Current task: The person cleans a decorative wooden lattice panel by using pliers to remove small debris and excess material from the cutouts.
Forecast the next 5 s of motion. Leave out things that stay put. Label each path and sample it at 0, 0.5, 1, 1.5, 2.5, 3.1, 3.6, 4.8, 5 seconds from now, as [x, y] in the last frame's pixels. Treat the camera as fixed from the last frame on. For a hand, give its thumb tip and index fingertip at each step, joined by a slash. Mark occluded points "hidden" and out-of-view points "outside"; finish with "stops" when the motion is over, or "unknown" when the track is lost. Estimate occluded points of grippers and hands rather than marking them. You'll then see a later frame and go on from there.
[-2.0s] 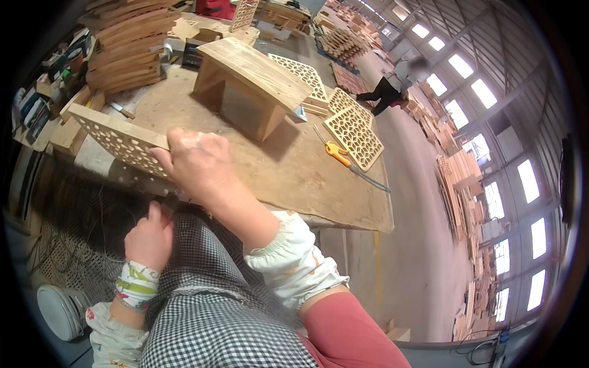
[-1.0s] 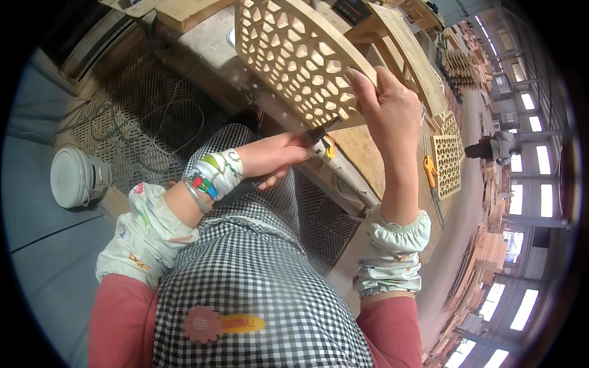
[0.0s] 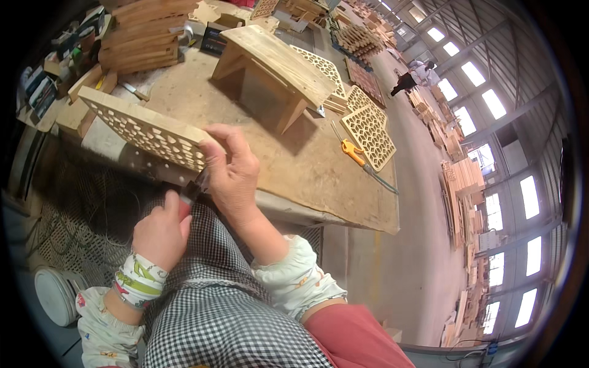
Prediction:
wooden lattice panel: [147, 133] [147, 129] [145, 138] [150, 150] [157, 155] [158, 155] [159, 150] [166, 146] [166, 148]
red-handled power file tool: [186, 202] [177, 198] [182, 200] [193, 195] [193, 222] [191, 219] [196, 205] [197, 218] [187, 237]
left hand: [186, 221]/[171, 202] [178, 214]/[165, 197] [186, 216]/[170, 203] [193, 211]/[175, 198] [195, 241]/[172, 217] [189, 240]/[168, 214] [201, 222]/[183, 209] [203, 231]/[205, 224] [195, 252]/[189, 239]
right hand: [204, 141]/[210, 131] [197, 135]/[202, 126] [196, 130]/[201, 123] [212, 128]/[209, 126] [220, 151]/[223, 137] [221, 149]/[218, 133] [223, 143]/[224, 127] [248, 144]/[253, 145] [249, 145]/[253, 146]

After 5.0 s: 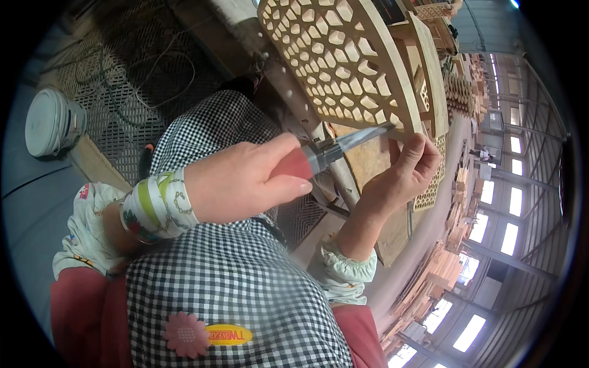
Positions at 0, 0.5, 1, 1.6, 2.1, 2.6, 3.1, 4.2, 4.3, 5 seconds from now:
wooden lattice panel: [333, 61] [327, 62] [319, 52] [324, 47] [317, 46] [320, 49] [322, 51] [329, 54] [328, 51] [350, 20]
red-handled power file tool: [299, 164] [317, 168] [302, 146] [308, 147] [315, 135] [295, 141] [311, 141] [294, 154] [289, 155] [285, 124]
left hand: [302, 187]/[293, 165] [313, 194]/[297, 162] [282, 168]/[274, 129] [295, 168]/[284, 134] [293, 154]/[288, 121] [292, 159]/[284, 132] [319, 143]/[303, 163] [303, 141]/[302, 171] [296, 142]/[295, 174] [283, 132]/[275, 142]
right hand: [421, 138]/[415, 137] [399, 139]/[401, 142] [385, 128]/[392, 134] [393, 115]/[397, 125] [389, 117]/[393, 126] [396, 125]/[398, 127] [399, 127]/[401, 130] [406, 124]/[404, 128] [409, 121]/[405, 125] [386, 102]/[392, 113]

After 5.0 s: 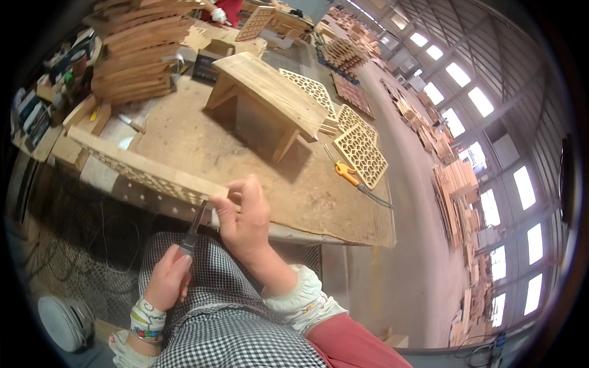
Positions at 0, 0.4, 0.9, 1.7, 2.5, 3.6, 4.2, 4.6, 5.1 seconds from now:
wooden lattice panel: [145, 171] [143, 173] [150, 179] [142, 187] [132, 191] [151, 169] [157, 181] [161, 177] [167, 180]
red-handled power file tool: [185, 250] [184, 261] [195, 251] [188, 261] [185, 262] [187, 263] [195, 254] [199, 250] [190, 268]
left hand: [187, 257]/[190, 264] [179, 247]/[195, 263] [198, 257]/[199, 265] [190, 271]/[195, 278] [190, 270]/[193, 279] [191, 269]/[194, 278] [199, 251]/[207, 267] [203, 252]/[208, 263] [194, 277]/[198, 277]
right hand: [210, 195]/[228, 190] [205, 198]/[223, 193] [230, 187]/[240, 186] [210, 214]/[226, 209] [204, 220]/[220, 212] [230, 170]/[238, 173] [233, 189]/[240, 188] [239, 184]/[245, 183] [243, 184]/[248, 183]

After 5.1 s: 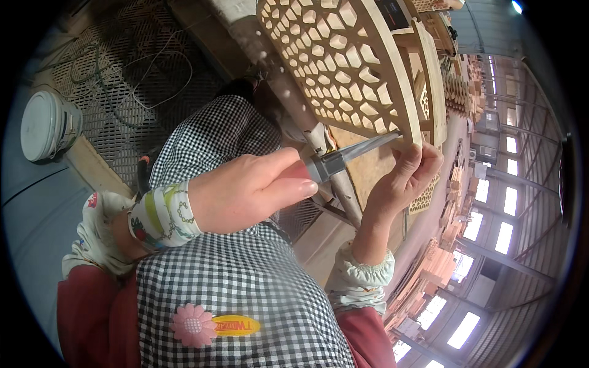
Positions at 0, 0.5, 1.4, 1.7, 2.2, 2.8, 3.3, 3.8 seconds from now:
red-handled power file tool: [302, 172] [305, 174] [282, 153] [294, 142] [287, 156] [294, 153] [290, 160] [288, 149]
left hand: [305, 187]/[295, 186] [311, 185]/[298, 196] [284, 161]/[267, 161] [301, 148]/[289, 142] [306, 144]/[294, 166] [301, 159]/[285, 169] [310, 146]/[299, 173] [293, 156]/[280, 161]
right hand: [416, 147]/[409, 146] [410, 149]/[403, 149] [381, 87]/[379, 88] [381, 94]/[378, 94] [384, 91]/[381, 90] [396, 82]/[384, 87] [387, 85]/[378, 91] [389, 75]/[378, 93]

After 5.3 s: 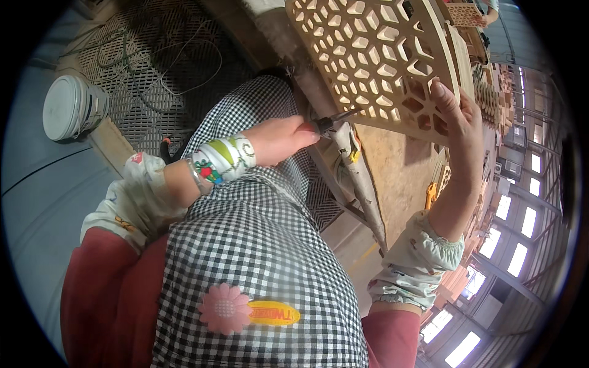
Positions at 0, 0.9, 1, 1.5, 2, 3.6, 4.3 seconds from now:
red-handled power file tool: [313, 128] [324, 126] [311, 135] [315, 125] [303, 140] [316, 127] [304, 136]
left hand: [312, 131]/[306, 131] [332, 132]/[314, 141] [320, 140]/[302, 147] [321, 131]/[310, 132] [322, 126]/[307, 150] [322, 133]/[310, 137] [306, 139]/[295, 139]

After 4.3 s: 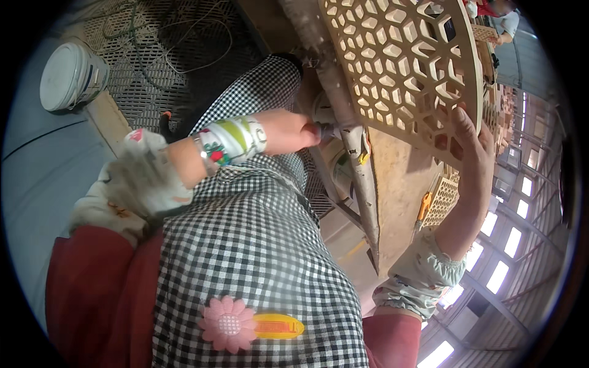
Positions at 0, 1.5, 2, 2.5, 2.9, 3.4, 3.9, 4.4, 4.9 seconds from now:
red-handled power file tool: [316, 132] [327, 140] [351, 130] [329, 145] [370, 140] [353, 153] [336, 168] [377, 164] [372, 161]
left hand: [319, 136]/[305, 133] [330, 150]/[307, 144] [352, 147]/[337, 132] [334, 155]/[308, 150] [373, 151]/[344, 141] [354, 166]/[328, 157] [346, 179]/[319, 173] [386, 179]/[361, 180] [373, 174]/[344, 166]
right hand: [456, 105]/[446, 108] [490, 108]/[460, 105] [491, 122]/[479, 109] [491, 128]/[485, 118] [487, 124]/[483, 117] [484, 127]/[482, 117] [490, 128]/[484, 117] stops

